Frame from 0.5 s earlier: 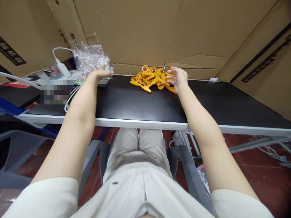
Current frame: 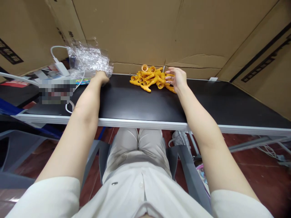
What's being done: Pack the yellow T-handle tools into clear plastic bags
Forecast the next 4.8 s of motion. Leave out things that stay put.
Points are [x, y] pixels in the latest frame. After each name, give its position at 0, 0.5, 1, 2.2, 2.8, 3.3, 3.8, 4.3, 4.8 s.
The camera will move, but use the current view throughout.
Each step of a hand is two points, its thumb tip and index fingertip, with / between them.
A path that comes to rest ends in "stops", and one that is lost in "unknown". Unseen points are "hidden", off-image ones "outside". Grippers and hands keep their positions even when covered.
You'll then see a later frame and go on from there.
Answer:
yellow T-handle corkscrew: hidden hidden hidden [149, 58] [138, 76] [138, 77] [138, 77] [127, 72] [118, 78]
yellow corkscrew sleeve: hidden hidden hidden [162, 69] [153, 79] [152, 79] [152, 79] [160, 74] [159, 76]
right hand: [168, 69]/[168, 68] [167, 74]/[168, 71] [166, 73]/[167, 70] [156, 70]/[156, 67] [150, 81]/[150, 78] [152, 82]/[150, 78] [151, 83]/[149, 78] [158, 76]/[156, 71] [157, 79]/[155, 74]

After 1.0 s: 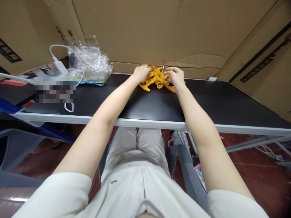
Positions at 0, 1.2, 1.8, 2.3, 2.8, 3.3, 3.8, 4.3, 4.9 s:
yellow T-handle corkscrew: hidden [148, 57] [137, 76] [137, 76] [137, 76] [126, 72] [117, 77] [115, 77] [118, 74]
yellow corkscrew sleeve: hidden [162, 68] [151, 78] [150, 79] [151, 79] [159, 73] [157, 75] stops
left hand: [148, 75]/[150, 73] [147, 62]/[150, 55] [136, 79]/[139, 72] [137, 80]/[139, 74] [137, 80]/[140, 73] [127, 78]/[129, 73] [122, 82]/[119, 77] [122, 88]/[121, 83] [118, 84]/[119, 80]
right hand: [166, 73]/[166, 70] [155, 69]/[155, 66] [149, 81]/[149, 77] [151, 81]/[149, 77] [150, 82]/[148, 77] [157, 75]/[155, 70] [156, 78]/[155, 73] [154, 79]/[153, 74] [154, 80]/[152, 75]

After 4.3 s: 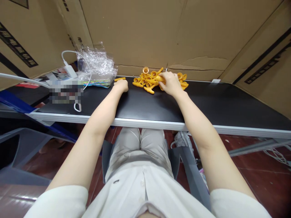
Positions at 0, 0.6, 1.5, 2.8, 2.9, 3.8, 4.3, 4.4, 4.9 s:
yellow corkscrew sleeve: [160, 79] [159, 79] [192, 53] [188, 75] stops
yellow T-handle corkscrew: hidden hidden hidden hidden hidden [163, 62] [138, 65] [139, 65] [138, 71]
yellow corkscrew sleeve: hidden hidden hidden hidden hidden [176, 62] [152, 67] [153, 65] [150, 76]
left hand: [126, 90]/[125, 85] [122, 86]/[123, 83] [120, 85]/[119, 84] [125, 81]/[126, 78] [125, 81]/[127, 77] [131, 78]/[133, 68] [140, 75]/[140, 62] [142, 75]/[142, 61] [138, 77]/[142, 70]
right hand: [157, 81]/[156, 77] [157, 82]/[156, 78] [188, 58]/[190, 55] unknown

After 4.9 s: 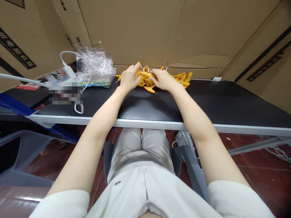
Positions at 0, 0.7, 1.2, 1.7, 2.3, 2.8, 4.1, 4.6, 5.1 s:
yellow T-handle corkscrew: [138, 70] [139, 74] [139, 74] [139, 74] [138, 74] [137, 81] [125, 67] [119, 64] [118, 67]
yellow corkscrew sleeve: [150, 75] [151, 76] [152, 76] [152, 75] [151, 76] [156, 76] [191, 64] [193, 81] [193, 79]
left hand: [138, 76]/[142, 69] [138, 78]/[142, 71] [138, 78]/[142, 71] [140, 78]/[142, 70] [138, 78]/[141, 71] [140, 86]/[140, 84] [132, 80]/[132, 68] [128, 79]/[127, 67] [127, 81]/[124, 70]
right hand: [149, 78]/[147, 75] [151, 79]/[149, 75] [151, 79]/[149, 73] [152, 78]/[148, 73] [151, 79]/[149, 76] [154, 78]/[152, 75] [189, 65]/[188, 64] [192, 83]/[196, 81] [192, 84]/[190, 83]

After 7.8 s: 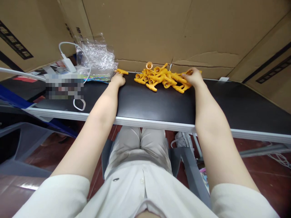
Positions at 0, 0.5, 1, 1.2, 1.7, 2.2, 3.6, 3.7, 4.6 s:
yellow T-handle corkscrew: [180, 75] [180, 67] [175, 43] [154, 47] [141, 59] [142, 63] [145, 70] [145, 70] [144, 76]
yellow corkscrew sleeve: [190, 73] [192, 68] [186, 53] [169, 53] [159, 60] [158, 65] [160, 68] [159, 68] [168, 63]
left hand: [123, 78]/[124, 76] [123, 80]/[124, 77] [134, 70]/[133, 52] [144, 67]/[144, 44] [143, 67]/[145, 51] [143, 67]/[147, 57] [147, 74]/[147, 67] [146, 74]/[147, 66] [146, 81]/[146, 78]
right hand: [182, 75]/[184, 73] [186, 65]/[187, 67] [182, 55]/[181, 50] [170, 58]/[165, 52] [161, 63]/[154, 58] [157, 67]/[155, 63] [158, 69]/[155, 63] [157, 71]/[155, 65] [170, 62]/[164, 62]

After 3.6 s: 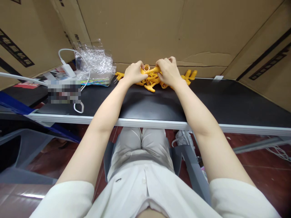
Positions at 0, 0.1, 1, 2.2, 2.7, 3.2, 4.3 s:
yellow T-handle corkscrew: [142, 72] [142, 72] [141, 78] [129, 72] stops
yellow corkscrew sleeve: [156, 70] [156, 70] [164, 65] hidden hidden hidden [185, 72]
left hand: [144, 76]/[145, 69] [144, 76]/[144, 69] [144, 82]/[144, 80] [131, 75]/[130, 71] [130, 75]/[129, 71] stops
right hand: [155, 71]/[151, 66] [154, 73]/[151, 67] [166, 64]/[161, 64] unknown

